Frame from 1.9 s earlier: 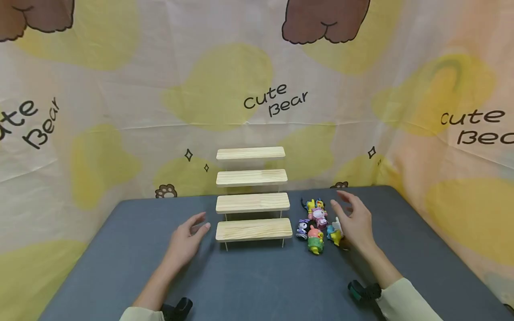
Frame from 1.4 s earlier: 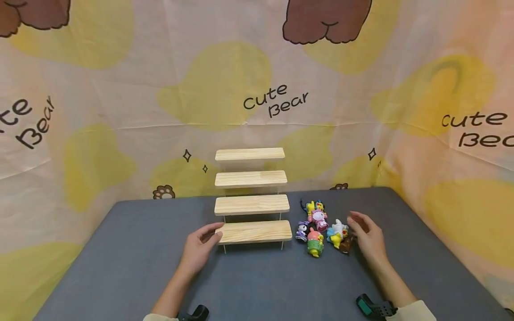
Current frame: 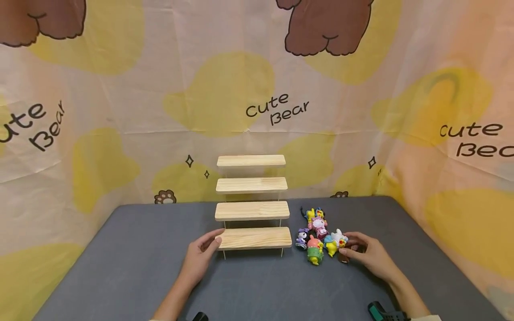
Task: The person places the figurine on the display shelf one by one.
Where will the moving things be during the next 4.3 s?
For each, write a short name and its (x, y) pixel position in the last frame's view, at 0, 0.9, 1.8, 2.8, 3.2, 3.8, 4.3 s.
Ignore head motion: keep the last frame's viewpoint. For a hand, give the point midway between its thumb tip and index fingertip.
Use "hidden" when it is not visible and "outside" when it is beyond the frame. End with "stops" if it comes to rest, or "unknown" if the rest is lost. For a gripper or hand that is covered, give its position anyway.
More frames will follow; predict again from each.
small brown animal figurine: (346, 254) (358, 244) (356, 239) (350, 234) (354, 231) (359, 237) (361, 236)
right hand: (338, 243) (347, 241) (354, 235) (351, 236) (355, 231) (356, 230) (351, 234)

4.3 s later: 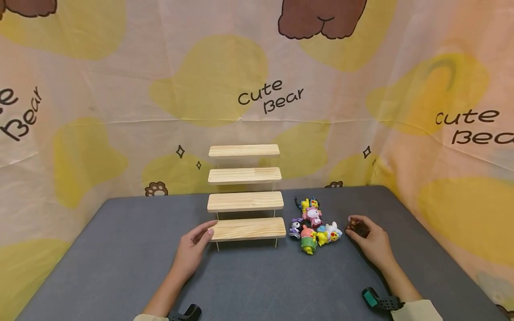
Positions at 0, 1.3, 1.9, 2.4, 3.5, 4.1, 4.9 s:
small brown animal figurine: (355, 226) (359, 217) (343, 210) (316, 196) (249, 198) (238, 216) (233, 222)
right hand: (345, 224) (349, 216) (335, 207) (309, 197) (241, 198) (230, 216) (223, 223)

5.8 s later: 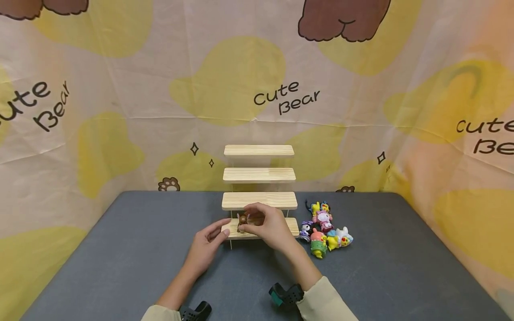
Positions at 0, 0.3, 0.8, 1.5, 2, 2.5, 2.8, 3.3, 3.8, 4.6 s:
right hand: (238, 219) (247, 211) (264, 205) (298, 208) (315, 210) (318, 214) (319, 216) (319, 217) (319, 218) (319, 211)

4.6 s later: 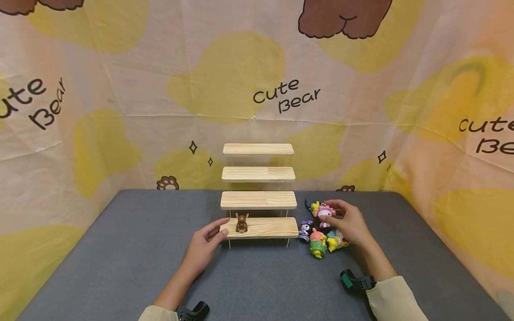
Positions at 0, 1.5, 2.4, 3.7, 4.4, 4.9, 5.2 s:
pink hooded figurine: (324, 215) (309, 207) (287, 215) (276, 218) stops
right hand: (319, 211) (304, 205) (283, 215) (272, 223) (291, 209) (310, 201) (315, 204)

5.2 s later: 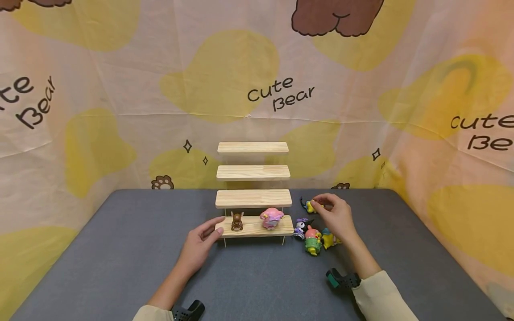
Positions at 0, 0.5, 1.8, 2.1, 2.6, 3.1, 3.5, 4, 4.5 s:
yellow figurine with blue and black hat: (312, 207) (314, 206) (309, 207) (306, 207) (310, 206) (306, 206) (306, 205) (305, 203) (307, 197)

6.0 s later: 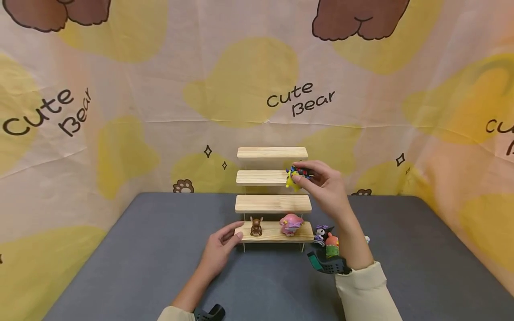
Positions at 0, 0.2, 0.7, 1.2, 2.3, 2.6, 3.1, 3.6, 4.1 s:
yellow figurine with blue and black hat: (296, 177) (285, 177) (266, 188) (258, 196) stops
right hand: (292, 173) (281, 174) (260, 186) (248, 196) (246, 194) (258, 189) (289, 194) (338, 202) (360, 219)

